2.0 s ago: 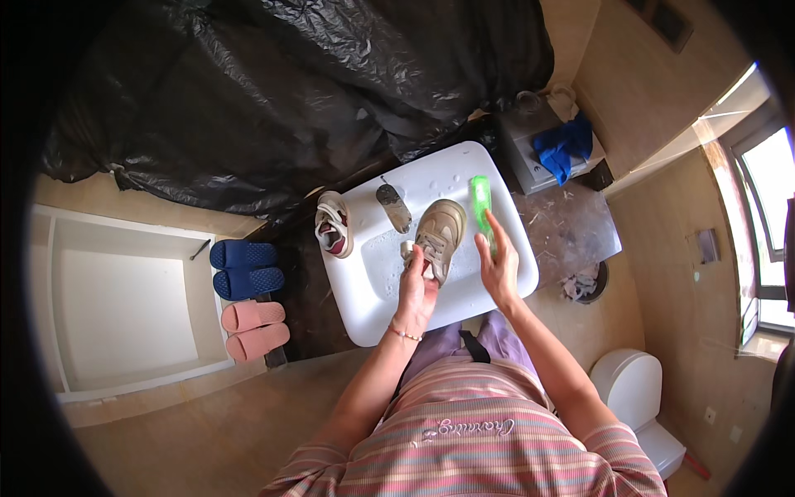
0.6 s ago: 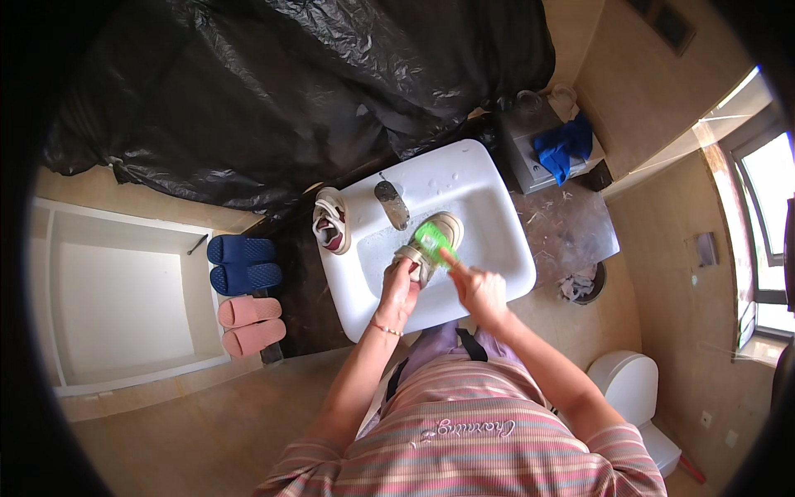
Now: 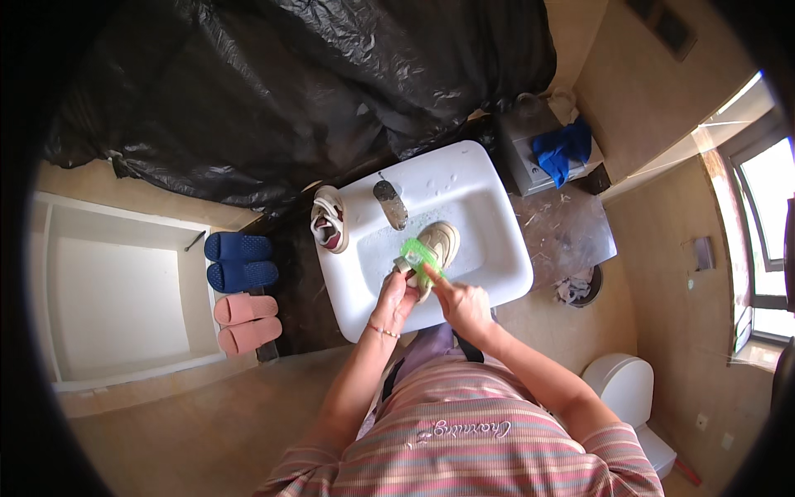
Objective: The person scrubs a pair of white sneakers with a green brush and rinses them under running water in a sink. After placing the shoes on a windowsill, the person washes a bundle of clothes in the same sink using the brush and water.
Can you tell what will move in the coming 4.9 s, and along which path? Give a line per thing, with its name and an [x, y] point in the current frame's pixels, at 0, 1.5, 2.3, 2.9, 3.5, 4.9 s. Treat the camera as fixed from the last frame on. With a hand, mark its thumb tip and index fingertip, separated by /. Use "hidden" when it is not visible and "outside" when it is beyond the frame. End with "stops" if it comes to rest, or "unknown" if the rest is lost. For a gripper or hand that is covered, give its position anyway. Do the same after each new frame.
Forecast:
white sneaker with maroon accents: [430, 253] [420, 244] [427, 249] [433, 242] [437, 239] [430, 244]
green scrub brush: [426, 263] [431, 256] [439, 239] [460, 221] [454, 231] [438, 223]
left hand: [411, 259]/[420, 256] [407, 258]/[412, 251] [406, 253]/[414, 252] [408, 248]/[419, 245] [412, 239]/[428, 236] [404, 241]/[419, 241]
right hand: [438, 288]/[431, 260] [445, 283]/[439, 255] [451, 268]/[448, 239] [449, 254]/[466, 219] [461, 264]/[467, 232] [448, 260]/[441, 229]

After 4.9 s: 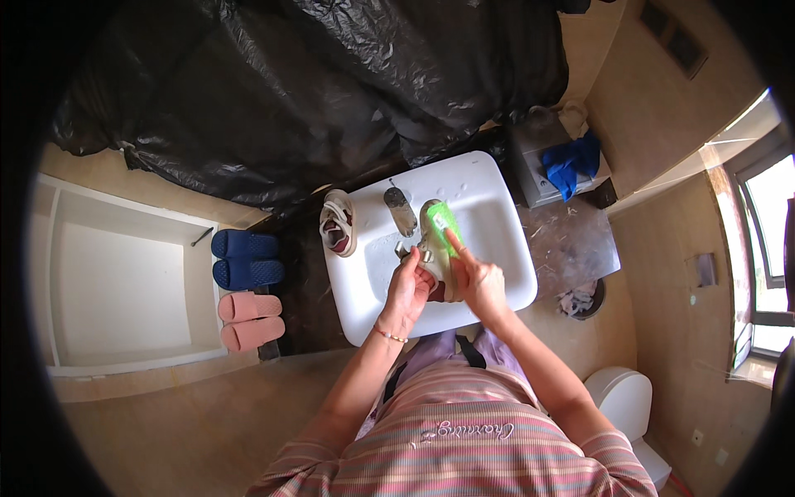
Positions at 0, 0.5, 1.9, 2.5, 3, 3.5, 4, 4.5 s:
white sneaker with maroon accents: [439, 252] [439, 241] [468, 266] [454, 245] [457, 247] [460, 260] [468, 276] [479, 291]
green scrub brush: [447, 232] [432, 267] [480, 245] [470, 282] [462, 273] [468, 280] [474, 308] [485, 318]
left hand: [413, 249]/[427, 249] [413, 244]/[429, 244] [447, 275]/[439, 273] [441, 270]/[440, 275] [447, 275]/[443, 276] [451, 279]/[448, 285] [460, 303]/[458, 305] [456, 301]/[472, 301]
right hand: [456, 268]/[450, 238] [456, 290]/[446, 260] [484, 260]/[482, 260] [488, 303]/[480, 281] [470, 290]/[467, 269] [468, 296]/[469, 276] [480, 328]/[481, 306] [488, 333]/[486, 313]

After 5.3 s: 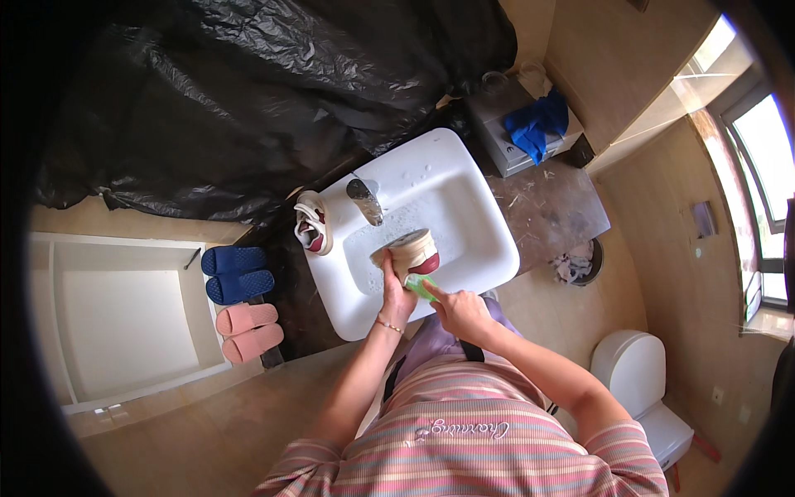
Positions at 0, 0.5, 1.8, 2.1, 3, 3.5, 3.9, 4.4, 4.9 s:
white sneaker with maroon accents: [409, 253] [409, 251] [378, 246] [373, 247] [373, 242] [353, 243] [351, 243] [369, 250] [372, 244]
green scrub brush: [424, 290] [412, 278] [393, 275] [383, 275] [378, 272] [368, 277] [376, 277] [386, 274] [397, 264]
left hand: [385, 251]/[410, 243] [381, 244]/[408, 237] [330, 250]/[363, 232] [327, 248]/[359, 228] [322, 232]/[356, 222] [310, 239]/[339, 224] [316, 242]/[338, 225] [333, 246]/[358, 239] [347, 242]/[360, 243]
right hand: [432, 300]/[440, 299] [418, 286]/[422, 282] [398, 276]/[400, 273] [387, 277]/[389, 274] [381, 277]/[382, 272] [382, 286]/[370, 268] [396, 294]/[382, 272] [401, 287]/[385, 267] [415, 278]/[401, 261]

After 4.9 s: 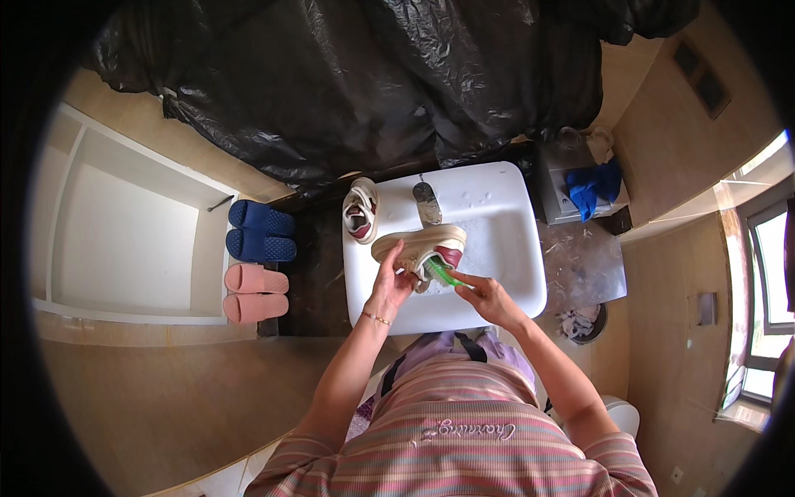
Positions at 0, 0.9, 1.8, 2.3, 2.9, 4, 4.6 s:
white sneaker with maroon accents: [420, 248] [414, 252] [399, 248] [382, 247] [444, 234] [435, 226] [422, 216]
green scrub brush: [445, 275] [431, 279] [446, 282] [466, 277] [474, 227] [433, 272] [424, 262]
left hand: [397, 239]/[407, 244] [398, 242]/[402, 236] [403, 238]/[377, 241] [388, 235]/[355, 241] [399, 246]/[420, 248] [428, 245]/[410, 225] [393, 216]/[393, 221]
right hand: [458, 292]/[449, 273] [437, 293]/[428, 272] [461, 300]/[450, 280] [481, 296]/[474, 274] [468, 264]/[474, 254] [441, 285]/[442, 268] [431, 279]/[422, 256]

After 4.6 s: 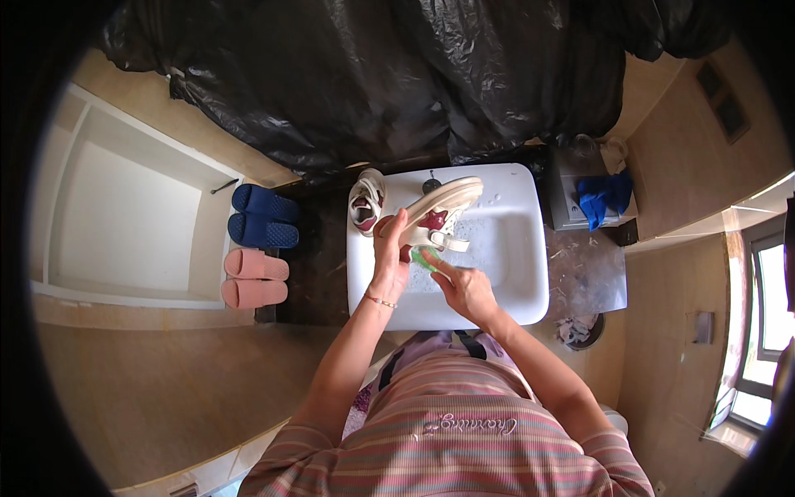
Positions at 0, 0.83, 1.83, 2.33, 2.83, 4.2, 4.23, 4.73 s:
white sneaker with maroon accents: [431, 215] [422, 217] [407, 218] [416, 223] [415, 222] [437, 234] stops
green scrub brush: [430, 261] [422, 269] [415, 272] [430, 267] [420, 271] [423, 277] [433, 274] [430, 269]
left hand: [401, 213]/[401, 218] [390, 218]/[398, 221] [372, 225]/[384, 220] [381, 231]/[393, 225] [379, 227]/[391, 222] [392, 225]/[402, 226] [393, 224]/[402, 226] [395, 229]/[403, 236]
right hand: [435, 279]/[428, 255] [437, 291]/[425, 269] [431, 298]/[419, 270] [436, 284]/[426, 256] [431, 294]/[422, 263] [438, 290]/[420, 266] stops

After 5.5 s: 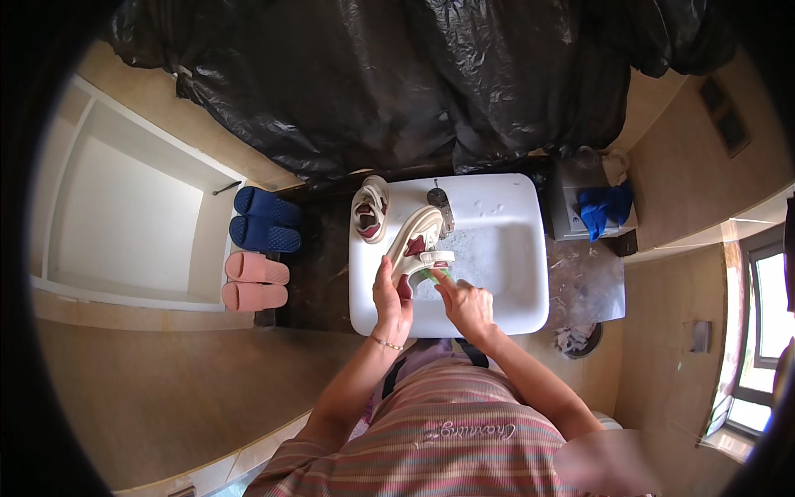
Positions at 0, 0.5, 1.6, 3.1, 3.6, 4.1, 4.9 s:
white sneaker with maroon accents: [414, 247] [372, 266] [404, 297] [479, 260] [475, 258] [478, 264] [469, 256]
green scrub brush: [434, 275] [482, 264] [492, 189] stops
left hand: [384, 258]/[395, 255] [345, 276]/[357, 271] [375, 300]/[390, 296] [459, 250]/[459, 248] [458, 257]/[459, 258] [449, 245]/[447, 248] [459, 247]/[467, 249]
right hand: [439, 287]/[435, 271] [490, 283]/[490, 256] [464, 234]/[455, 246] [491, 253]/[504, 253] [490, 248]/[503, 246] [502, 256]/[508, 266] [476, 244]/[490, 244]

